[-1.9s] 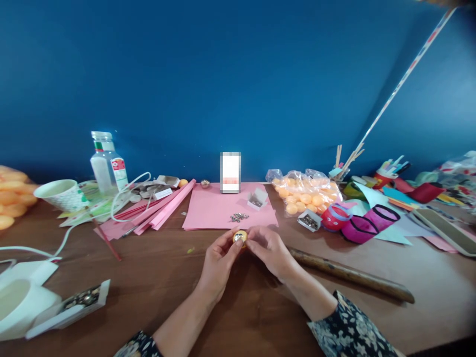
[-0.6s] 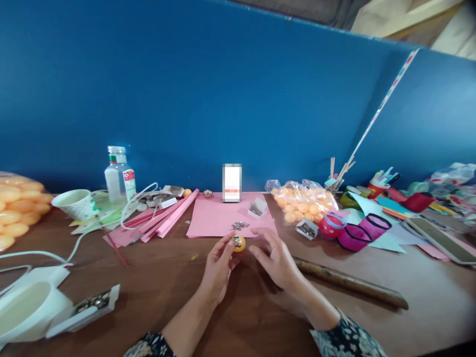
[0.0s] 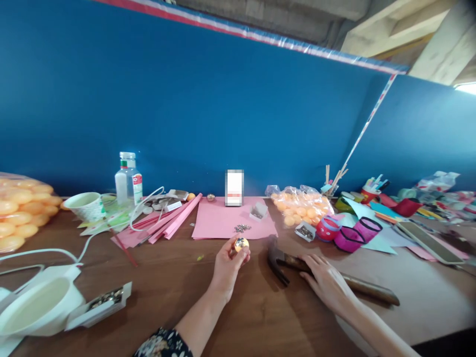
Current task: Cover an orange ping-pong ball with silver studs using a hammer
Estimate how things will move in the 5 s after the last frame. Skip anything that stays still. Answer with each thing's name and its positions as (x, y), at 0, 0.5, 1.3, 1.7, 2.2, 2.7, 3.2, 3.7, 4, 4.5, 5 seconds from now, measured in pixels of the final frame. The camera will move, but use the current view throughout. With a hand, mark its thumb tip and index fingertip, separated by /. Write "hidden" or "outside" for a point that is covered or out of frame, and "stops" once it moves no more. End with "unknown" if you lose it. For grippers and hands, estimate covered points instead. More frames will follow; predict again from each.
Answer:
orange ping-pong ball with silver studs: (241, 245) (238, 244) (250, 252) stops
claw hammer with wooden handle: (320, 271) (305, 283) (305, 290) (304, 286) (300, 289) (301, 286) (303, 284) (304, 286) (302, 287) (308, 285) (304, 286)
left hand: (247, 247)/(240, 235) (245, 245)/(237, 236) (257, 259)/(251, 240) (258, 260)/(252, 241) (256, 260)/(255, 243) (258, 259)/(254, 246) (258, 260)/(252, 243) stops
right hand: (306, 271)/(299, 260) (300, 281)/(290, 270) (294, 284)/(297, 293) (294, 284)/(295, 293) (290, 289)/(288, 287) (292, 289)/(289, 286) (294, 282)/(299, 295) (294, 284)/(296, 295) (293, 287)/(294, 298) (297, 284)/(300, 297) (297, 285)/(300, 296)

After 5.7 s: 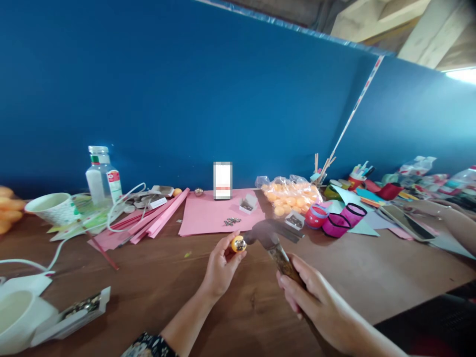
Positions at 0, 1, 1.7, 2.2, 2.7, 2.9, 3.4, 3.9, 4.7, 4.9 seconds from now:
claw hammer with wooden handle: (292, 276) (291, 276) (287, 281) (294, 277) (298, 271) (302, 267) (320, 267) (312, 262) (315, 263) (308, 250)
left hand: (245, 252)/(240, 232) (247, 254)/(241, 234) (250, 256)/(249, 240) (250, 254)/(249, 236) (245, 252)/(242, 232) (237, 242)/(230, 228) (237, 242)/(231, 230) (245, 249)/(239, 235) stops
right hand: (283, 275)/(284, 286) (283, 278)/(285, 289) (279, 283)/(284, 291) (286, 277)/(290, 289) (291, 270)/(286, 275) (295, 267)/(287, 253) (302, 264)/(291, 250) (299, 261)/(291, 247) (289, 256)/(285, 246) (281, 244)/(278, 234)

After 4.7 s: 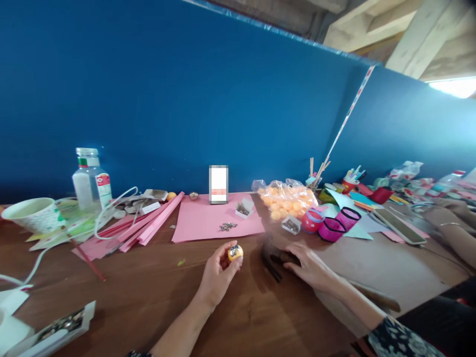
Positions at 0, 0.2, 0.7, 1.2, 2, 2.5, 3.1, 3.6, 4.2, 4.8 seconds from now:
orange ping-pong ball with silver studs: (235, 254) (236, 253) (235, 253) (236, 253) (219, 245) (221, 245) (223, 243) (226, 244) stops
claw hammer with wooden handle: (312, 269) (305, 256) (304, 247) (305, 254) (308, 259) stops
left hand: (241, 258)/(236, 243) (242, 257)/(237, 242) (242, 256)/(237, 242) (241, 257)/(237, 242) (226, 245)/(219, 238) (227, 248)/(220, 235) (221, 245)/(218, 233) (223, 244)/(220, 233) stops
right hand: (286, 262)/(282, 252) (278, 250)/(275, 240) (276, 233)/(273, 224) (275, 244)/(273, 235) (221, 230)/(220, 235) (226, 222)/(224, 223) (235, 250)/(234, 250) (235, 249)/(233, 248) (236, 249)/(235, 251) (235, 248)/(235, 253)

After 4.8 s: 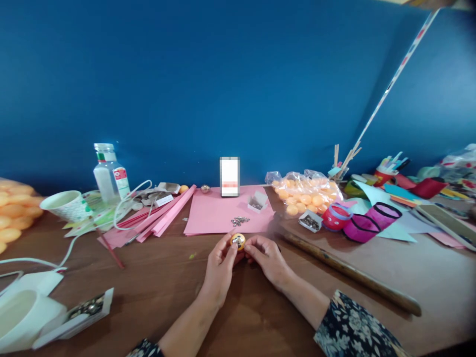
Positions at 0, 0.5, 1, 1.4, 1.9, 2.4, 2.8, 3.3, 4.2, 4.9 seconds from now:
left hand: (236, 243)/(233, 229) (236, 244)/(233, 229) (238, 244)/(232, 229) (236, 244)/(233, 231) (238, 246)/(232, 231) (240, 247)/(236, 231) (242, 247)/(236, 229) (242, 247)/(236, 228) (244, 250)/(239, 231) (246, 251)/(241, 233)
right hand: (246, 246)/(245, 250) (245, 247)/(245, 252) (245, 247)/(246, 253) (245, 247)/(245, 253) (243, 247)/(245, 253) (245, 247)/(249, 245) (247, 243)/(248, 241) (246, 244)/(247, 242) (249, 242)/(247, 244) (296, 248)/(292, 232)

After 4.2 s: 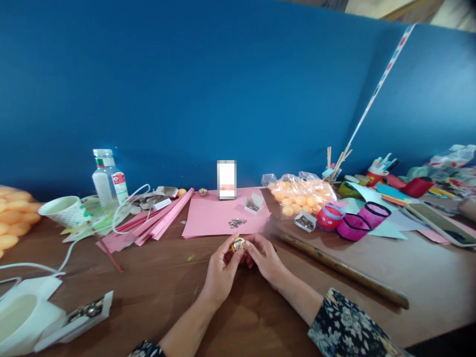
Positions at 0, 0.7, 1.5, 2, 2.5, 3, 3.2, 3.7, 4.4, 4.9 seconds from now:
claw hammer with wooden handle: (326, 261) (320, 258) (296, 270) (283, 275) (288, 271) (282, 279) (289, 274) (289, 277) (321, 266) (330, 268)
left hand: (241, 250)/(236, 232) (242, 251)/(237, 234) (245, 254)/(238, 237) (246, 254)/(241, 237) (246, 255)/(239, 238) (247, 257)/(241, 238) (245, 254)/(238, 237) (246, 256)/(239, 237) (241, 250)/(232, 234) (240, 251)/(232, 236)
right hand: (245, 242)/(244, 245) (290, 247)/(286, 233) (292, 270)/(284, 267) (285, 273)/(278, 269) (285, 269)/(279, 274) (284, 276)/(278, 273) (286, 271)/(281, 277) (287, 274)/(282, 278) (300, 252)/(291, 239) (296, 250)/(289, 239)

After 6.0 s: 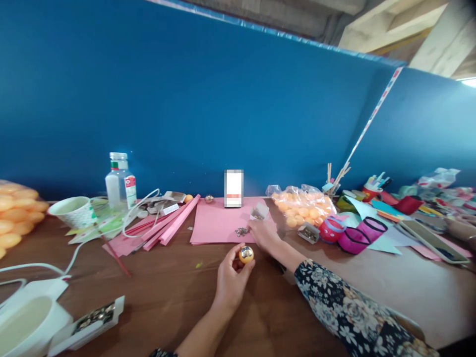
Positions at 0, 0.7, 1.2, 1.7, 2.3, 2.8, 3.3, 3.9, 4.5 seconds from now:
right hand: (252, 229)/(249, 229) (253, 230)/(248, 229) (253, 231)/(249, 230) (256, 229)/(252, 226) (255, 232)/(251, 232) (260, 229)/(257, 230) (260, 235)/(257, 237) (258, 247)/(256, 248) (263, 254)/(261, 255)

